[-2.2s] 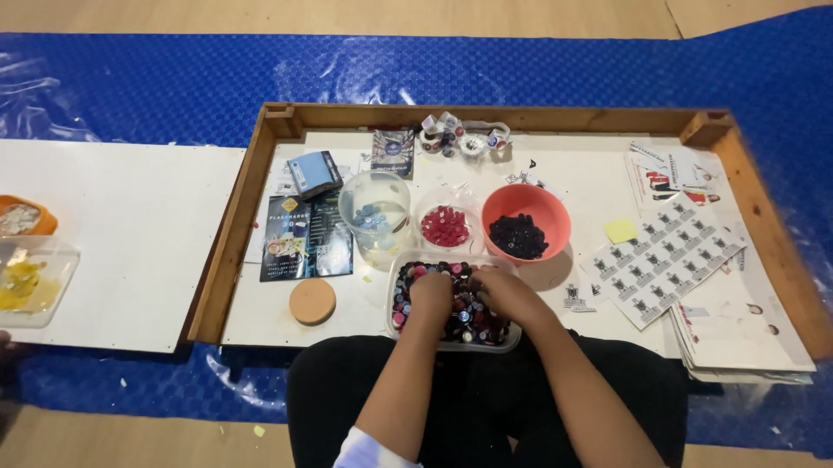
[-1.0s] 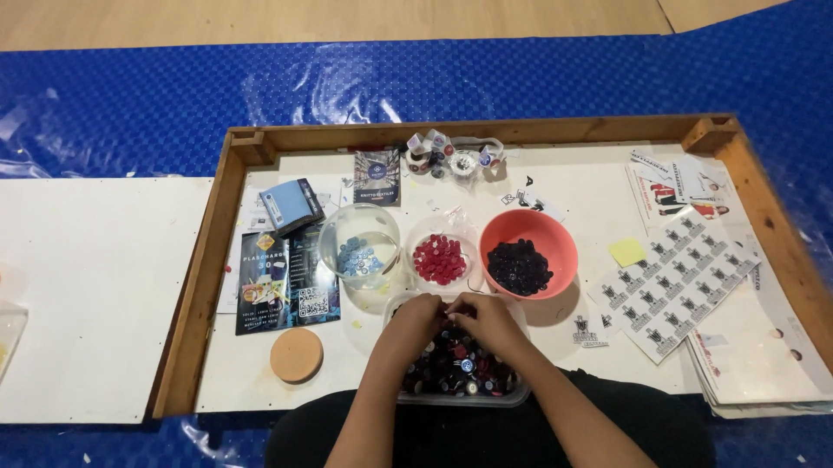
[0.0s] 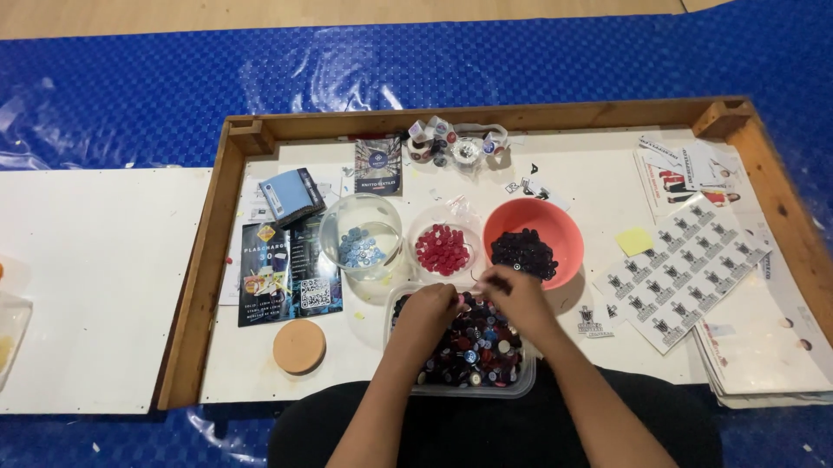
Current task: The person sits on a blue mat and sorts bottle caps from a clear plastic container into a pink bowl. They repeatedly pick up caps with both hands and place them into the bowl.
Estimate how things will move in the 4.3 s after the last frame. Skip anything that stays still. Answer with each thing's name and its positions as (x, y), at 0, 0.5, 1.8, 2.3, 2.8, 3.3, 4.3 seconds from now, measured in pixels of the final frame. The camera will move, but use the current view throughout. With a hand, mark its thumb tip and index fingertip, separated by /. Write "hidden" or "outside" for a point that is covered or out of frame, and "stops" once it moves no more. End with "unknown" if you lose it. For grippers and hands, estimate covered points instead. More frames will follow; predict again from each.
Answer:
small black button: hidden hidden (456, 296) (529, 252) hidden hidden hidden
left hand: (461, 304)/(452, 304) (452, 328)/(454, 316) (459, 301)/(458, 295) (454, 324)/(458, 310) (440, 339)/(445, 324) (439, 326)/(448, 314) (440, 312)/(444, 309)
right hand: (480, 293)/(479, 285) (490, 285)/(484, 281) (461, 303)/(458, 293) (528, 264)/(529, 255) (473, 334)/(467, 325) (478, 318)/(477, 307) (484, 305)/(484, 301)

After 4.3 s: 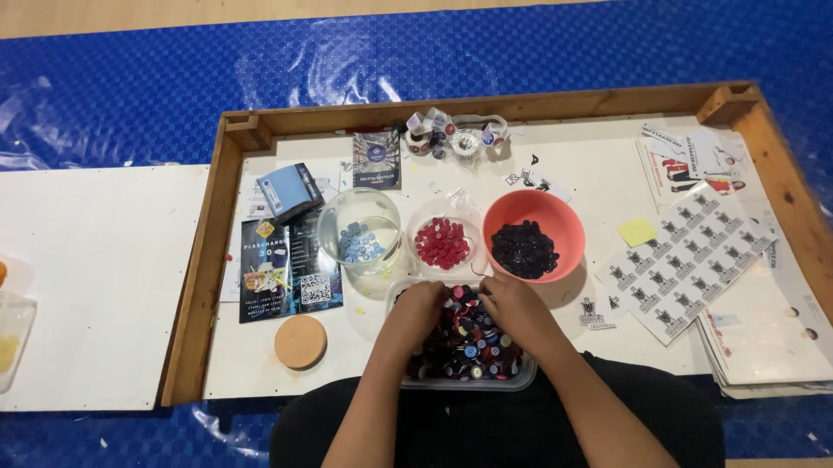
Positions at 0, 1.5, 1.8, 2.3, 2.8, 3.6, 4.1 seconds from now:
left hand: (439, 305)/(443, 302) (451, 256)/(441, 250) (447, 253)/(443, 247) (439, 274)/(438, 266) (441, 308)/(436, 310) (446, 329)/(456, 304) (443, 307)/(448, 289)
right hand: (483, 298)/(483, 294) (474, 313)/(477, 297) stops

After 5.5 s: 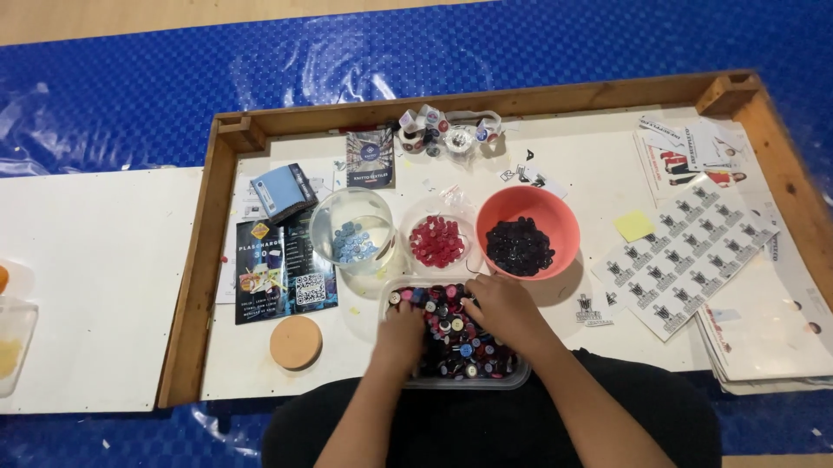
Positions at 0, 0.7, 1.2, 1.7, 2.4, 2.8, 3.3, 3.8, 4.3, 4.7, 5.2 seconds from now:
left hand: (414, 325)/(416, 319) (446, 316)/(447, 308) (436, 320)/(447, 307) (435, 324)/(437, 313) (435, 310)/(435, 307) (423, 313)/(422, 312) (423, 304)/(427, 303) (429, 273)/(433, 256) (419, 313)/(421, 307) (427, 298)/(429, 296) (429, 299)/(430, 300)
right hand: (464, 301)/(468, 293) (466, 305)/(470, 296) (466, 307)/(471, 299) (465, 308)/(471, 300) (465, 309)/(469, 300) (451, 314)/(460, 306) (462, 296)/(467, 296) (460, 297)/(465, 295) (460, 252)/(449, 244) (459, 265)/(446, 260) (460, 269)/(447, 266)

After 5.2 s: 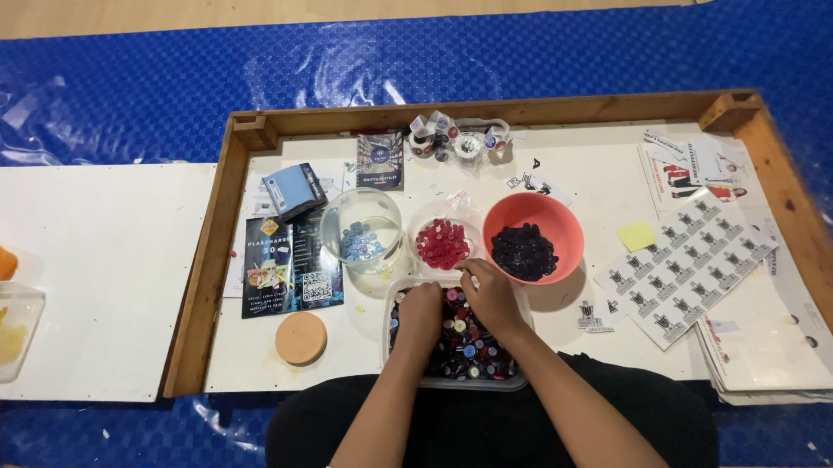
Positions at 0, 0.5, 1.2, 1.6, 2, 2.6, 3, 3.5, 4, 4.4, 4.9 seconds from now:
small red button: hidden (441, 285) (455, 284) (457, 249) hidden hidden hidden hidden hidden hidden hidden
left hand: (432, 302)/(433, 302) (435, 290)/(438, 292) (424, 300)/(422, 300) (422, 327)/(418, 325) (432, 313)/(437, 311) (432, 258)/(436, 252) (460, 299)/(461, 292) (452, 329)/(457, 300) (451, 319)/(458, 303) (442, 271)/(440, 266) (440, 298)/(434, 300)
right hand: (465, 272)/(452, 268) (445, 288)/(444, 279) (458, 292)/(452, 285) (469, 272)/(455, 253) (469, 276)/(457, 272) (468, 307)/(463, 294) (476, 306)/(471, 295) (473, 307)/(474, 300) (473, 307)/(470, 299) (473, 300)/(473, 295) (461, 252)/(459, 250)

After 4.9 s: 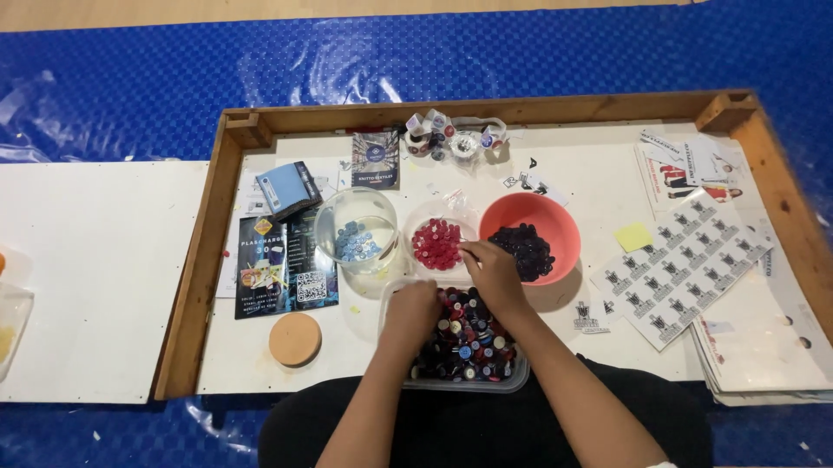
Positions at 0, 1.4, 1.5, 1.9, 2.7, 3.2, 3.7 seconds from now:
left hand: (437, 297)/(430, 299) (431, 326)/(427, 292) (429, 326)/(423, 316) (417, 326)/(415, 311) (423, 327)/(422, 327) (429, 321)/(425, 304) (461, 360)/(448, 319)
right hand: (458, 252)/(456, 249) (469, 331)/(468, 309) (467, 357)/(459, 315) (470, 355)/(457, 299) (447, 317)/(446, 304) (447, 311)/(450, 303) (461, 293)/(458, 290)

